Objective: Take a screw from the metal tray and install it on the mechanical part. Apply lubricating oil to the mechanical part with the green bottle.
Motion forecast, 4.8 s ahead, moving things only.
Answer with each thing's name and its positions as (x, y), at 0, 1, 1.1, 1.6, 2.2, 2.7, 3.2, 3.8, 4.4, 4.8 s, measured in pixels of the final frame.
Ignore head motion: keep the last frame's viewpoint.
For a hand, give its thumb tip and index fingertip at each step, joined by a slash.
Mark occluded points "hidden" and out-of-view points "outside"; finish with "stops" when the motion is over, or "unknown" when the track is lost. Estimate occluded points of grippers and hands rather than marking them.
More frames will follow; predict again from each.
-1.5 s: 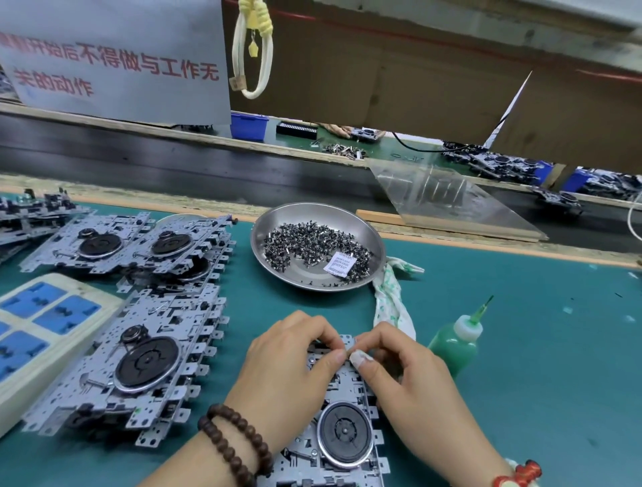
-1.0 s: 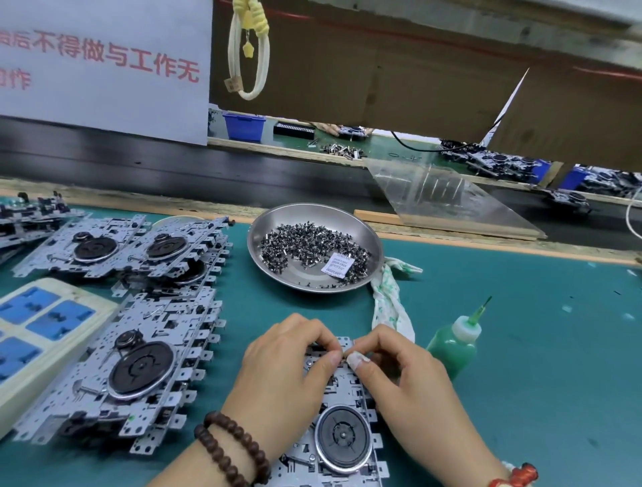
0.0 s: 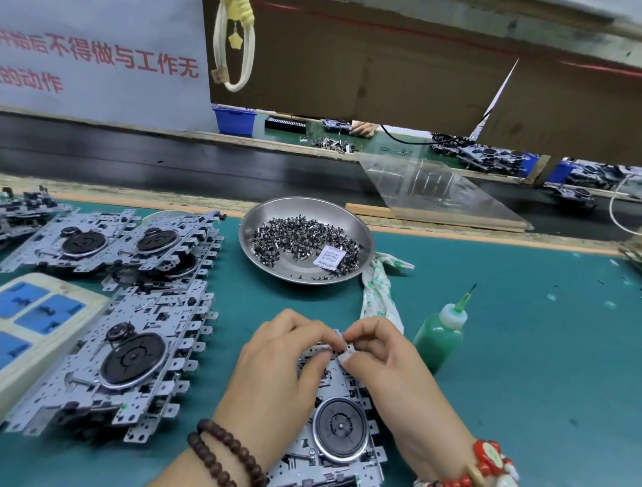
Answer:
green squeeze bottle: (439, 337) (434, 335) (427, 332) (463, 339) (467, 369) (461, 370) (462, 371) stops
left hand: (336, 346)/(356, 354) (278, 378)/(246, 303) (280, 370)/(247, 299) (292, 367)/(290, 321) (289, 370)/(288, 314) stops
right hand: (338, 358)/(336, 339) (414, 352)/(431, 333) (409, 349)/(423, 329) (484, 337)/(459, 326) (472, 358)/(469, 356) (463, 360)/(466, 358) (461, 358)/(466, 359) (459, 360)/(468, 363) stops

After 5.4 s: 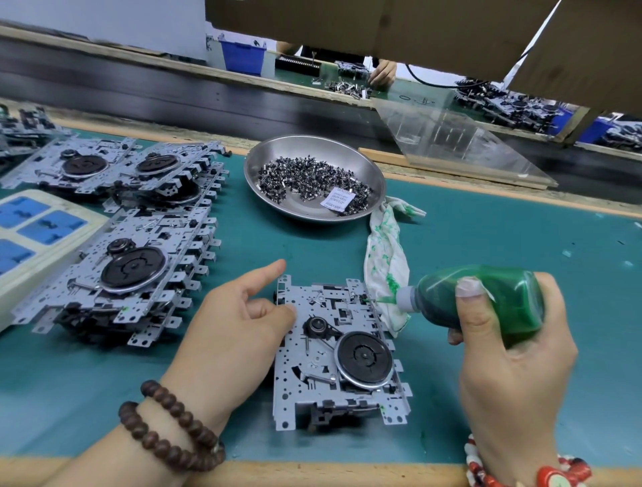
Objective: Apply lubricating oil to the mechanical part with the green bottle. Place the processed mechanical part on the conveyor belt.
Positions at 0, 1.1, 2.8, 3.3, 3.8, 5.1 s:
gray metal mechanism with black flywheel: (337, 350) (337, 350) hidden hidden (433, 130) (427, 121)
green squeeze bottle: (471, 299) (422, 310) (620, 198) (489, 154) (470, 129) (494, 274)
green-stained white cloth: (386, 261) (386, 261) (386, 261) (386, 261) hidden (401, 292)
right hand: (470, 282)/(480, 294) (437, 293)/(418, 283) outside/(593, 211) (477, 157)/(474, 151) (457, 128)/(463, 127) (490, 270)/(479, 281)

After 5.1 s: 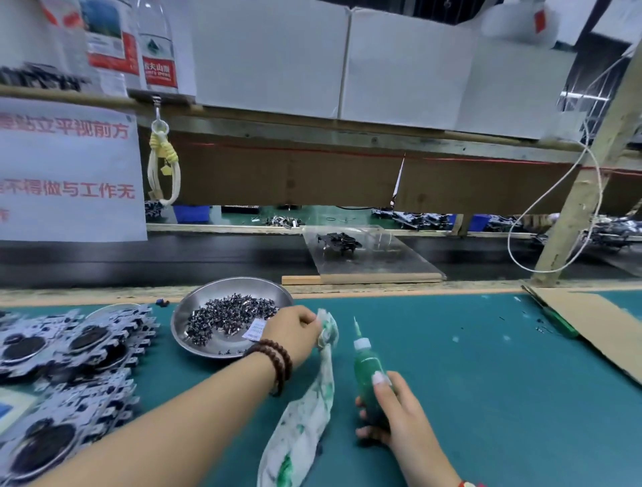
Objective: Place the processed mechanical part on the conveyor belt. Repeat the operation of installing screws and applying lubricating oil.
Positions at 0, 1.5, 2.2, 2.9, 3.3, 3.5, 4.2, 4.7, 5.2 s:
gray metal mechanism with black flywheel: (48, 437) (48, 437) (48, 437) (54, 443) (67, 377) (112, 375) (209, 459) (250, 463) (240, 468)
green squeeze bottle: (371, 380) (359, 346) (295, 339) (288, 343) stops
green-stained white cloth: (303, 412) (324, 325) stops
small screw: hidden hidden hidden hidden hidden hidden (229, 349) (283, 399) (274, 397)
left hand: (320, 315)/(319, 333) (310, 288)/(314, 281) (130, 353)/(137, 329) outside/(141, 356) (93, 435)/(145, 300) (144, 430)/(174, 287) outside/(250, 360) outside/(271, 379) (268, 391)/(270, 373)
right hand: (367, 377)/(361, 388) (345, 363)/(351, 342) (281, 353)/(298, 325) (208, 329)/(192, 324) (214, 338)/(202, 337) (215, 331)/(209, 334) (227, 349)/(222, 356) (283, 404)/(280, 403) (272, 397)/(270, 399)

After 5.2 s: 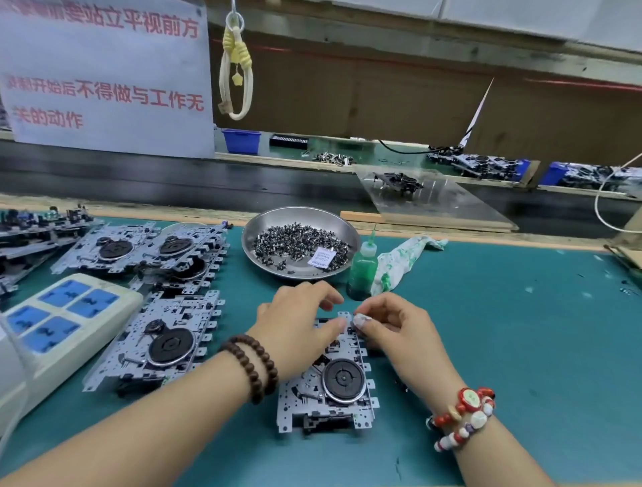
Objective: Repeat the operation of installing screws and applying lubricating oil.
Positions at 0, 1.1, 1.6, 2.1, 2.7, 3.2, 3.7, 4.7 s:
left hand: (352, 311)/(351, 295) (349, 316)/(344, 324) (347, 318)/(346, 323) (342, 317)/(343, 322) (344, 319)/(342, 324) (344, 319)/(346, 324) (336, 324)/(354, 325) (311, 308)/(315, 306)
right hand: (351, 318)/(353, 318) (347, 324)/(346, 321) (346, 326)/(349, 331) (345, 323)/(348, 329) (344, 329)/(344, 325) (346, 329)/(344, 320) (346, 326)/(345, 320) (369, 317)/(365, 307)

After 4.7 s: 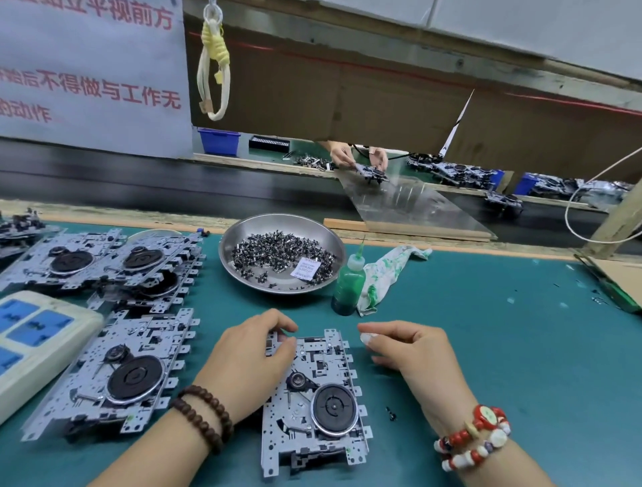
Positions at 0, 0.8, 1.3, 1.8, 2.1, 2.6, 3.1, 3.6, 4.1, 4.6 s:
gray metal mechanism with black flywheel: (313, 400) (321, 389) (327, 386) stops
green squeeze bottle: (349, 287) (349, 287) (360, 283) (407, 306) (415, 313) (396, 316) (395, 319) stops
left hand: (296, 327)/(301, 325) (314, 318)/(311, 338) (312, 323)/(306, 342) (311, 326)/(307, 342) (309, 325)/(305, 344) (312, 331)/(305, 348) stops
right hand: (358, 336)/(354, 326) (370, 312)/(361, 304) (343, 295)/(348, 282) (410, 317)/(405, 307) (415, 311)/(405, 300) (397, 313)/(390, 304) (397, 316)/(390, 307) stops

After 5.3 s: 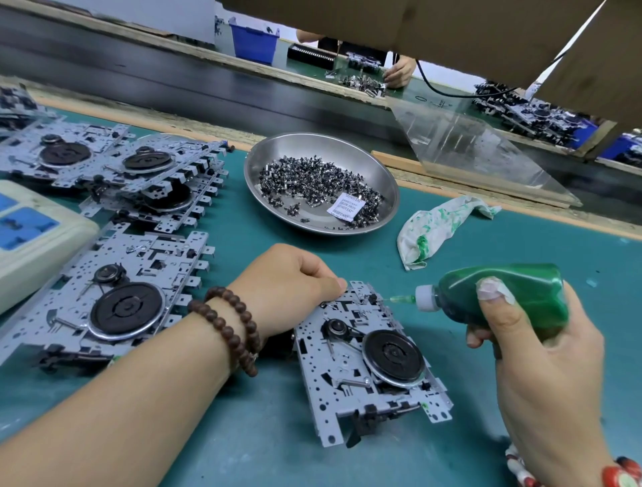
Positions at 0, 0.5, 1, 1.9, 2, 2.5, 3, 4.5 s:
green squeeze bottle: (496, 296) (496, 295) (495, 295) (478, 309) (467, 312) (454, 318) (449, 320) (455, 322)
left hand: (349, 282)/(339, 299) (350, 280)/(337, 297) (350, 282)/(337, 299) (359, 274)/(349, 292) stops
right hand: (491, 283)/(481, 282) (499, 285)/(480, 277) (482, 287)/(482, 288) (509, 313)/(451, 285) (494, 311)/(438, 288) (477, 318)/(429, 299) (472, 320)/(426, 293) (470, 317)/(433, 293)

